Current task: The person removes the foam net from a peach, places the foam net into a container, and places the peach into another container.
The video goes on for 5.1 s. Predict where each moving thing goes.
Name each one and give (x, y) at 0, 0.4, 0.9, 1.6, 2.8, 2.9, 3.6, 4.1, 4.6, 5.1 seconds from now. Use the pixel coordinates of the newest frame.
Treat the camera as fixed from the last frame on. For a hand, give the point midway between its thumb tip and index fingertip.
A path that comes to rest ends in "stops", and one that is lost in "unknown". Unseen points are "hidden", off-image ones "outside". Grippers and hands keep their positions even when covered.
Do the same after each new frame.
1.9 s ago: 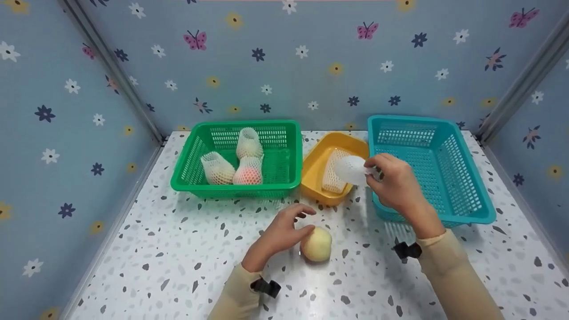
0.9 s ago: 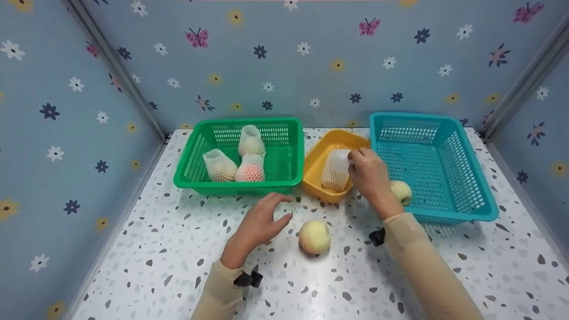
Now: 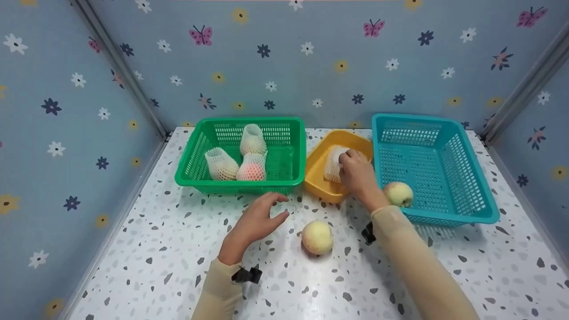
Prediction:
pale yellow peach: (317, 238) (317, 238) (317, 238) (317, 238) (317, 238) (317, 238) (314, 237) (334, 232) (377, 210) (412, 183)
left hand: (282, 203) (285, 205) (288, 207) (289, 209) (299, 207) (302, 209) (309, 215) (307, 211) (308, 215) (309, 217)
right hand: (335, 161) (327, 172) (325, 165) (324, 175) (332, 194) (330, 200) (301, 231) (319, 227) (363, 205) (398, 177)

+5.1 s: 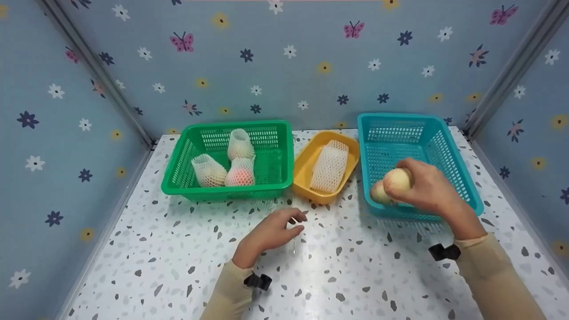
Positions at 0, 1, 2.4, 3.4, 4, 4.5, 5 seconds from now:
pale yellow peach: (397, 181) (415, 185) (411, 192) stops
left hand: (299, 220) (295, 222) (295, 223) (297, 223) (288, 206) (265, 174) (250, 159)
right hand: (384, 176) (403, 177) (398, 188) (401, 188) (365, 229) (346, 253) (351, 255)

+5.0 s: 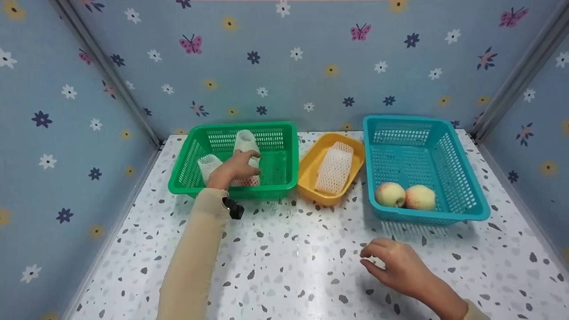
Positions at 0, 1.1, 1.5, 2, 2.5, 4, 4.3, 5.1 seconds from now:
red peach: (249, 179) (251, 175) (252, 171) (251, 168) (252, 164) (290, 203) (300, 212) (325, 225)
white foam net: (252, 171) (255, 171) (255, 168) (253, 165) (253, 159) (289, 196) (299, 204) (325, 218)
left hand: (255, 160) (252, 170) (252, 166) (247, 160) (249, 155) (286, 197) (296, 204) (322, 218)
right hand: (355, 257) (356, 258) (355, 257) (362, 240) (378, 216) (391, 181) (387, 183) (382, 195)

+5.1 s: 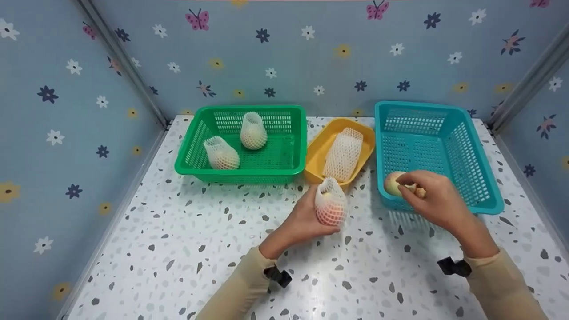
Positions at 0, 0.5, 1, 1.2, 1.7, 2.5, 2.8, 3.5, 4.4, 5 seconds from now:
left hand: (328, 204) (332, 205) (333, 206) (332, 205) (333, 207) (324, 204) (306, 199) (281, 219) (286, 226) (297, 220)
right hand: (392, 183) (387, 188) (389, 192) (388, 192) (386, 194) (386, 199) (384, 204) (370, 211) (360, 212) (348, 204)

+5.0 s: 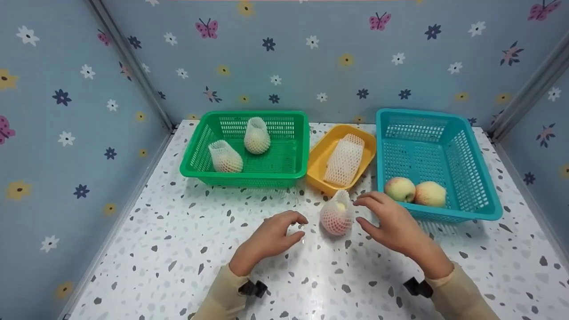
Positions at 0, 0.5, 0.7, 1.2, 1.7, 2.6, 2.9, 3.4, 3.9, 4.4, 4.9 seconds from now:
red peach: (336, 219) (336, 219) (336, 219) (336, 219) (338, 218) (341, 205) stops
white foam net: (337, 213) (335, 214) (334, 215) (334, 217) (339, 213) (359, 208) (371, 213) (390, 207) (378, 169) (360, 146) (354, 135)
left hand: (299, 224) (313, 233) (313, 234) (313, 235) (313, 234) (311, 227) (310, 226) (307, 225) (304, 227) stops
right hand: (348, 208) (328, 201) (327, 200) (330, 200) (338, 194) (368, 198) (381, 204) (404, 199) (390, 164) (366, 148) (348, 137)

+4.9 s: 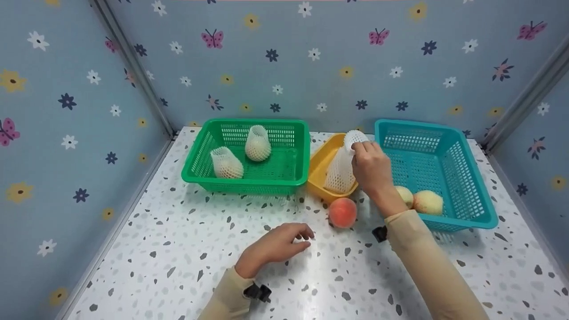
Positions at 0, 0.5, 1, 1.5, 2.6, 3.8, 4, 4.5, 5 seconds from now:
white foam net: (355, 145) (348, 151) (347, 156) (344, 163) (344, 164) stops
left hand: (305, 236) (305, 237) (304, 235) (295, 230) (291, 233) (300, 232) (301, 231) (310, 226) (326, 232)
right hand: (349, 146) (339, 151) (330, 163) (325, 177) (323, 173) (339, 191) (347, 203) (350, 219) (337, 207)

